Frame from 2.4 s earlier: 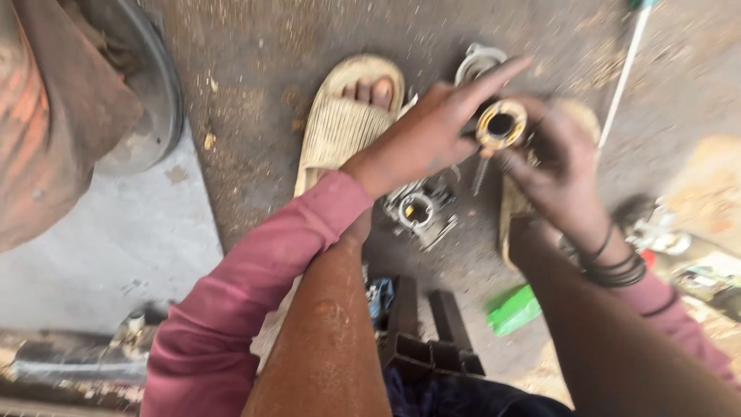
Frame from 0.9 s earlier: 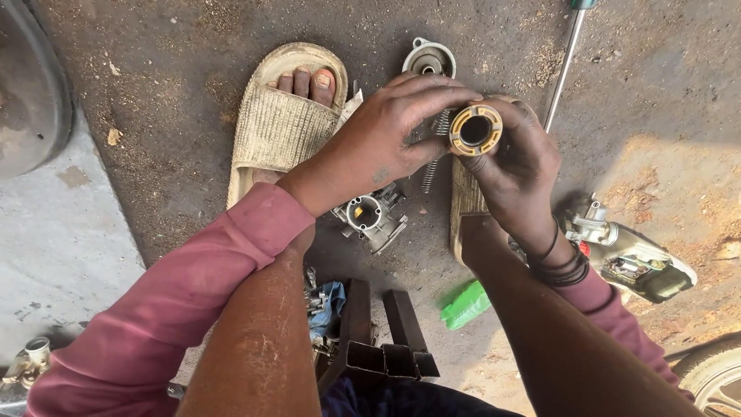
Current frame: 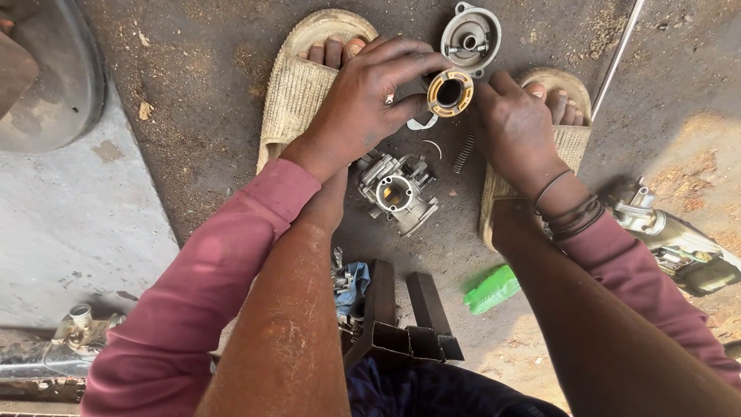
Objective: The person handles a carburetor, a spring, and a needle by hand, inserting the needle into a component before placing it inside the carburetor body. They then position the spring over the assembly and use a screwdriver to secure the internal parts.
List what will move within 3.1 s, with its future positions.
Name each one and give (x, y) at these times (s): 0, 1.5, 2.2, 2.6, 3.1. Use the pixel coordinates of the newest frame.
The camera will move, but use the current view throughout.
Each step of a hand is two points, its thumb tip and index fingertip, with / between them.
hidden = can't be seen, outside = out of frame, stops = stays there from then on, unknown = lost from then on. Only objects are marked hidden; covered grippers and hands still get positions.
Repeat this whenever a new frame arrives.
black carburetor slide with yellow ring: (449, 93) (457, 102) (463, 98) (455, 101) (459, 95)
left hand: (429, 105)/(448, 62) (441, 113)/(459, 72) (439, 110)/(460, 66) stops
right hand: (474, 110)/(485, 104) (466, 118)/(469, 107) (443, 152)/(464, 94) (448, 148)/(456, 110) (451, 144)/(463, 95)

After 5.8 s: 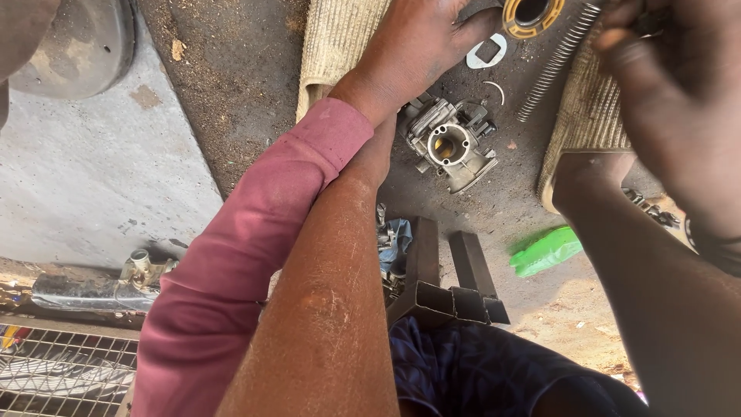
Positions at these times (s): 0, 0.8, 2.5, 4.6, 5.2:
small metal needle retainer with short spring: hidden (628, 25) (628, 17) hidden (553, 15)
left hand: (502, 25)/outside (493, 30)/outside (498, 24)/outside (498, 29)/(484, 1) unknown
right hand: (594, 39)/(590, 17) (624, 46)/(631, 27) (641, 32)/(650, 37) unknown

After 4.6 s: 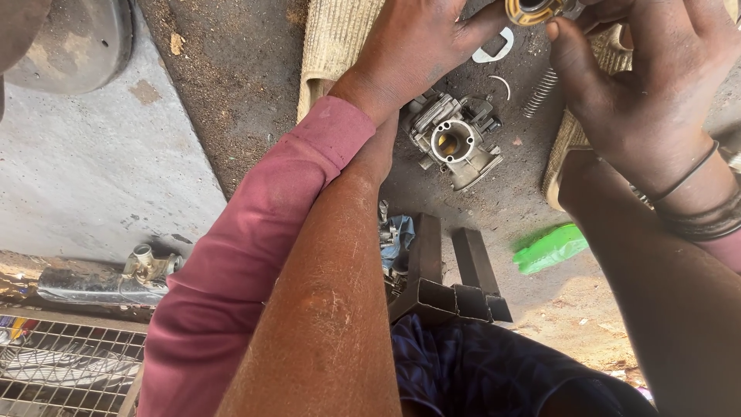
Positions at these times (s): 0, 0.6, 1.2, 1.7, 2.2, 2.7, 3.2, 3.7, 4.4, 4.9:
black carburetor slide with yellow ring: (534, 8) (533, 8) (531, 9) (530, 10) (529, 16) (524, 14) (528, 15) (487, 1) (514, 14) (524, 13)
small metal needle retainer with short spring: hidden (563, 6) (543, 3) (540, 5) (536, 10) hidden hidden hidden hidden hidden

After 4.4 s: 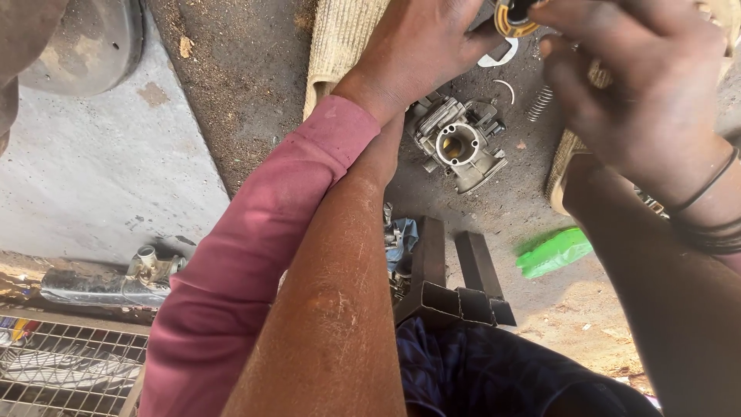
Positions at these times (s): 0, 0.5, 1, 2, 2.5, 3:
black carburetor slide with yellow ring: (518, 15) (527, 14) (537, 13) (484, 14) (468, 10) hidden
small metal needle retainer with short spring: hidden hidden (577, 9) (584, 28) hidden hidden
right hand: (568, 52)/(558, 22) outside outside (613, 12)/(576, 19) (572, 16)/(571, 29) (523, 36)/(537, 26)

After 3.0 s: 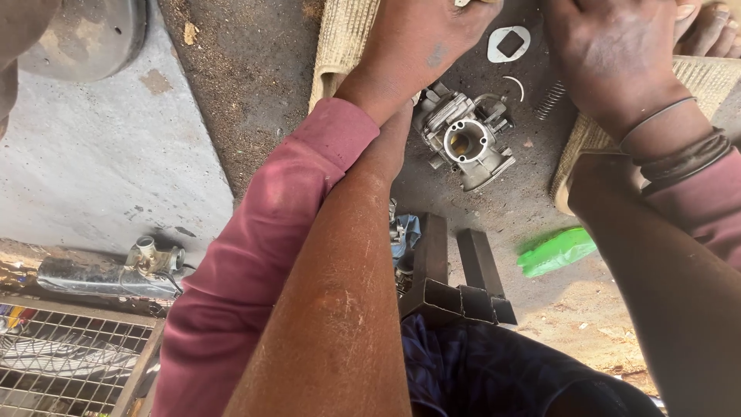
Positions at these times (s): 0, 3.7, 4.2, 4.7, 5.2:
black carburetor slide with yellow ring: hidden (556, 19) (566, 16) (578, 13) (563, 21)
left hand: outside (481, 19)/outside unknown
right hand: (542, 28)/(556, 17) (577, 61)/(585, 45) (570, 59)/(596, 55) outside (585, 3)/outside

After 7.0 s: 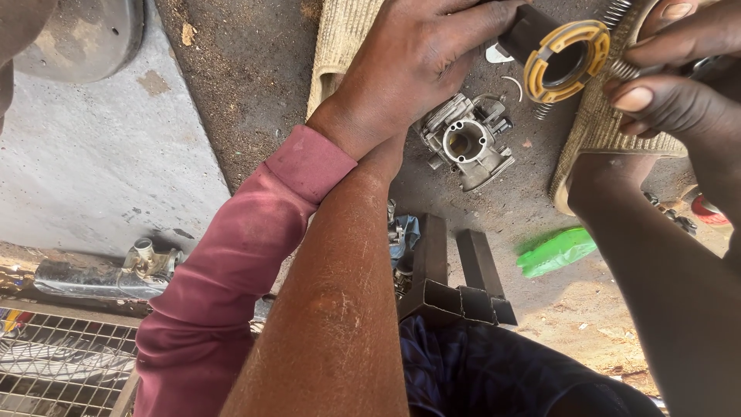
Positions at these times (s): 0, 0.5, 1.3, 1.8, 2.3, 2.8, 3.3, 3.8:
black carburetor slide with yellow ring: (562, 58) (553, 53) (540, 63) (537, 64) (542, 57) (546, 60) stops
small metal needle retainer with short spring: (626, 68) (601, 71) (547, 76) (543, 79) (547, 72) (558, 72) (555, 73) hidden
left hand: (481, 42)/(518, 6) (479, 37)/(515, 9) (493, 48)/(521, 24) (493, 51)/(521, 28) (490, 49)/(523, 13) (501, 51)/(532, 13) (495, 52)/(528, 17) (497, 51)/(528, 22)
right hand: (631, 90)/(643, 56) (572, 92)/(582, 62) (547, 113)/(552, 58) (545, 106)/(558, 63) (549, 100)/(557, 56) (555, 102)/(566, 57) (559, 106)/(565, 57) (563, 107)/(574, 58)

